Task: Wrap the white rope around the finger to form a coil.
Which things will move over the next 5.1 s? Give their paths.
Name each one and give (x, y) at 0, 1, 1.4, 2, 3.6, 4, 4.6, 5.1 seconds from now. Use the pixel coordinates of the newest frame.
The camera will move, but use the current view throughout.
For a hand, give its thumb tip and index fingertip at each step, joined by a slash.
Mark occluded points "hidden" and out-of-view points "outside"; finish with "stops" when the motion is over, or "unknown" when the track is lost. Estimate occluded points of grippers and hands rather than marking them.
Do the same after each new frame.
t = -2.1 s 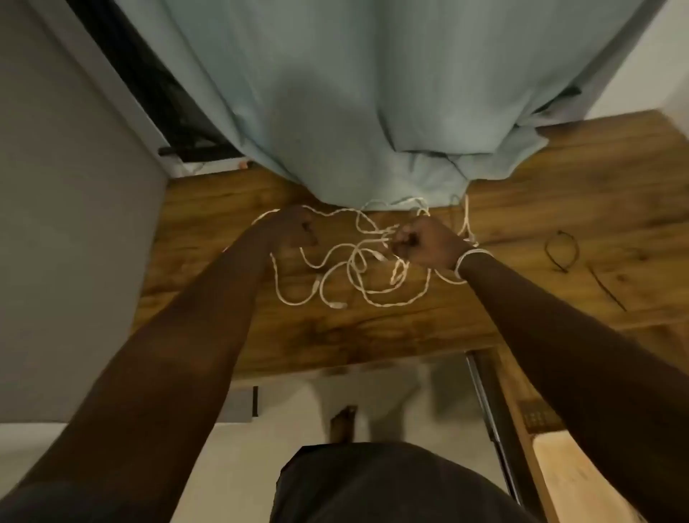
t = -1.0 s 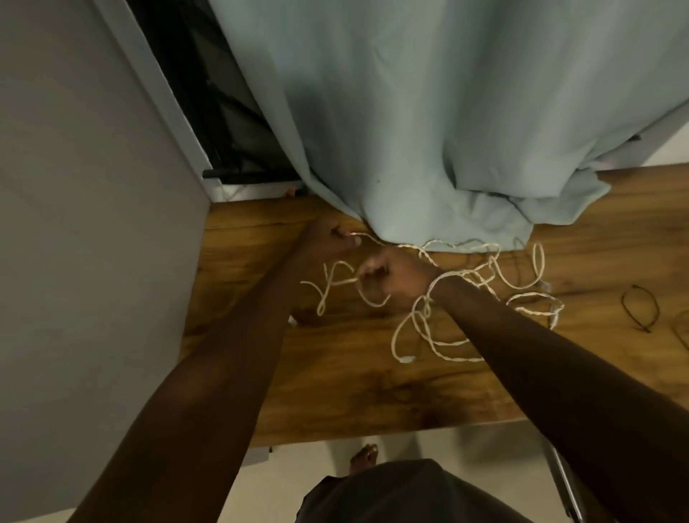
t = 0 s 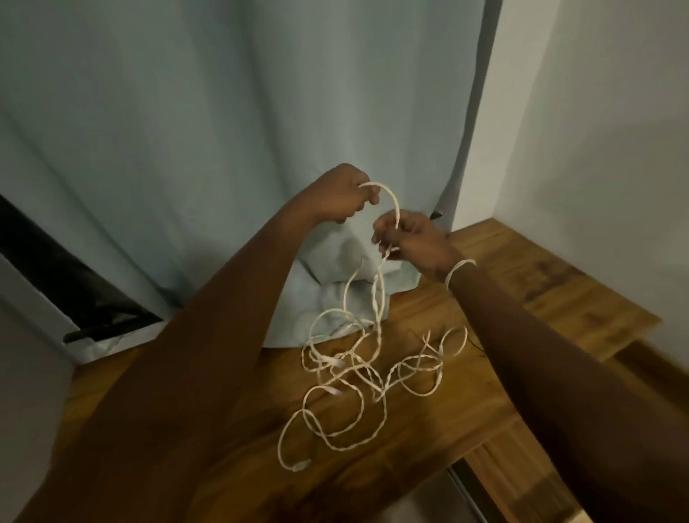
white twisted rope: (382, 253) (384, 208) (361, 213) hidden hidden hidden hidden hidden
smooth white cable: (422, 364) (422, 357) (452, 344) hidden hidden hidden hidden hidden
left hand: (370, 194)/(372, 205) (326, 86)/(337, 88) (355, 195)/(350, 199) unknown
right hand: (382, 235)/(376, 232) (394, 241)/(381, 249) (393, 243)/(392, 240) unknown

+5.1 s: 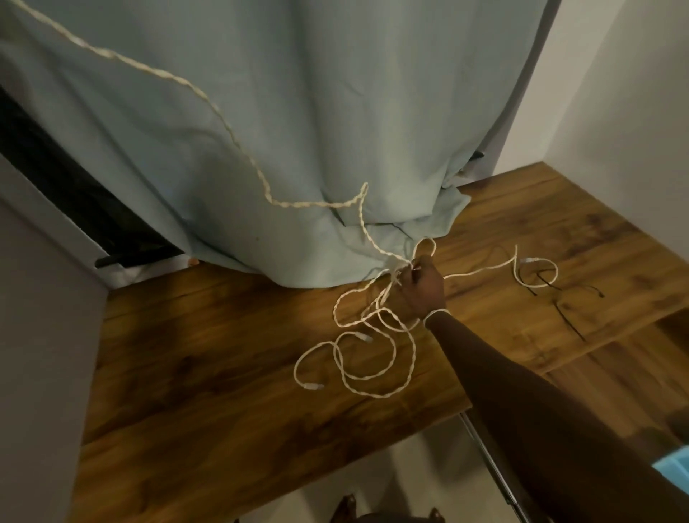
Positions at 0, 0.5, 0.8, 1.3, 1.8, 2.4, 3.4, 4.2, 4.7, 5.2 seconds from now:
white twisted rope: hidden hidden (320, 249) (398, 219) (387, 193) (381, 205) (381, 231) (403, 200) (405, 220) (428, 220)
smooth white cable: hidden hidden (488, 263) (462, 280) (460, 287) (454, 284) (450, 302) (462, 291) (464, 300) (539, 336)

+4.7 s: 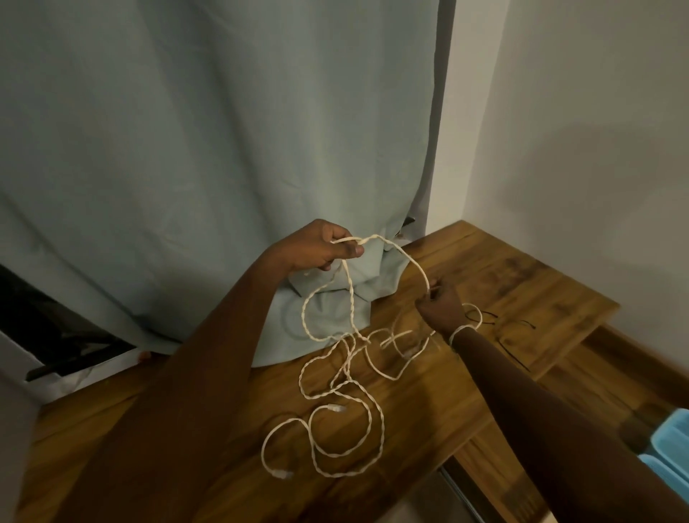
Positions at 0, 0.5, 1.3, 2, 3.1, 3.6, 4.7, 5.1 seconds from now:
white twisted rope: (351, 286) (368, 284) (389, 198) (354, 197) (385, 185) (331, 163) (313, 162) (360, 213)
smooth white cable: (404, 350) (477, 352) stops
left hand: (365, 247)/(360, 253) (348, 238)/(357, 234) (366, 211)/(376, 232) (364, 202)/(368, 215) (387, 154)/(391, 189) (360, 163)/(364, 180) (348, 162)/(348, 161) (368, 197)/(374, 221)
right hand: (418, 300)/(426, 292) (441, 281)/(439, 283) (412, 167)/(403, 177) (388, 203)/(390, 209) (417, 174)/(412, 168) (372, 234)/(376, 233) (368, 263)/(357, 260) (410, 163)/(404, 170)

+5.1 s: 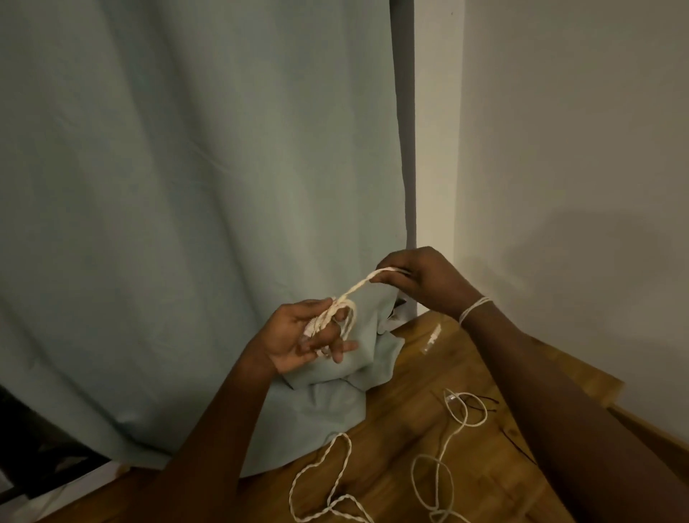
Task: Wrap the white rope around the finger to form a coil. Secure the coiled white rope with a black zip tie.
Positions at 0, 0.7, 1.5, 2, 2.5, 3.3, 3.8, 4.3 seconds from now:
white twisted rope: (334, 316) (325, 299) (363, 321) (345, 317) (325, 316) (395, 355) (430, 363) (429, 364)
black zip tie: hidden hidden hidden (513, 446) (513, 446) (513, 446) (516, 435) (518, 424)
left hand: (338, 302)/(346, 323) (358, 307)/(350, 314) (367, 292)/(385, 315) (323, 283)/(353, 301) (300, 301)/(330, 302) (385, 332)/(404, 340) (417, 337)/(421, 344) (415, 342)/(426, 354)
right hand: (374, 269)/(373, 273) (371, 351)/(370, 358) (377, 266)/(365, 289) (362, 291)/(352, 288) (346, 295)/(331, 299) (404, 325)/(394, 334) (460, 352)/(450, 361) (528, 430)/(524, 435)

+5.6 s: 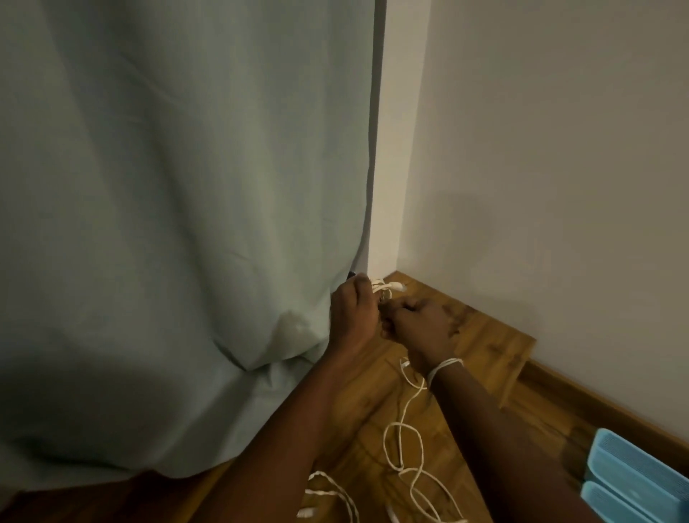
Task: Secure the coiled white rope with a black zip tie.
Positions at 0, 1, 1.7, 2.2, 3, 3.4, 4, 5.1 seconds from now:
white twisted rope: (381, 290) (423, 286) (413, 309) (404, 292) (414, 304) (414, 297) (416, 295) (418, 289)
black zip tie: (383, 302) (433, 318) (434, 270) (414, 320) (447, 287) (446, 265) (451, 291) (449, 288)
left hand: (360, 277)/(374, 293) (410, 263)/(415, 270) (415, 273)/(414, 270) (389, 254)/(392, 251) (421, 273)/(418, 266) (426, 266)/(417, 262) (430, 264)/(419, 257) (430, 260)/(421, 253)
right hand: (387, 306)/(378, 315) (410, 295)/(401, 293) (484, 256)/(484, 247) (419, 332)/(424, 331) (453, 257)/(442, 252) (444, 264)/(432, 261) (435, 269)/(426, 263) (438, 263)/(428, 257)

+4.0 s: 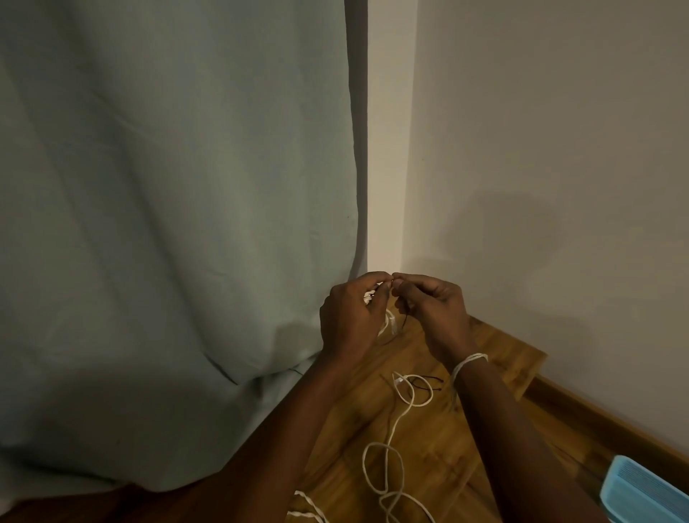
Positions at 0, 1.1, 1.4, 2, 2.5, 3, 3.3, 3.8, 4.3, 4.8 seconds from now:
white twisted rope: (379, 311) (381, 305) (381, 310) (388, 326) (399, 346) (383, 346) (385, 350) (376, 336) (399, 348) (385, 330)
black zip tie: (403, 307) (401, 305) (400, 305) (407, 290) (435, 285) (415, 286) (399, 321) (397, 322) (408, 314) (396, 306)
left hand: (391, 279)/(384, 271) (392, 275)/(386, 267) (393, 278)/(388, 270) (398, 289)/(399, 288) (407, 322)/(406, 326) (400, 323)/(392, 329) (409, 333)/(401, 328) (399, 329)/(388, 328) (417, 345)/(403, 322) (394, 314)/(384, 297)
right hand: (401, 283)/(391, 277) (402, 277)/(393, 271) (406, 278)/(397, 277) (444, 257)/(431, 265) (499, 220)/(484, 230) (478, 244)/(495, 219) (404, 319)/(386, 304) (404, 312)/(398, 315) (419, 298)/(421, 298) (413, 305)/(403, 307)

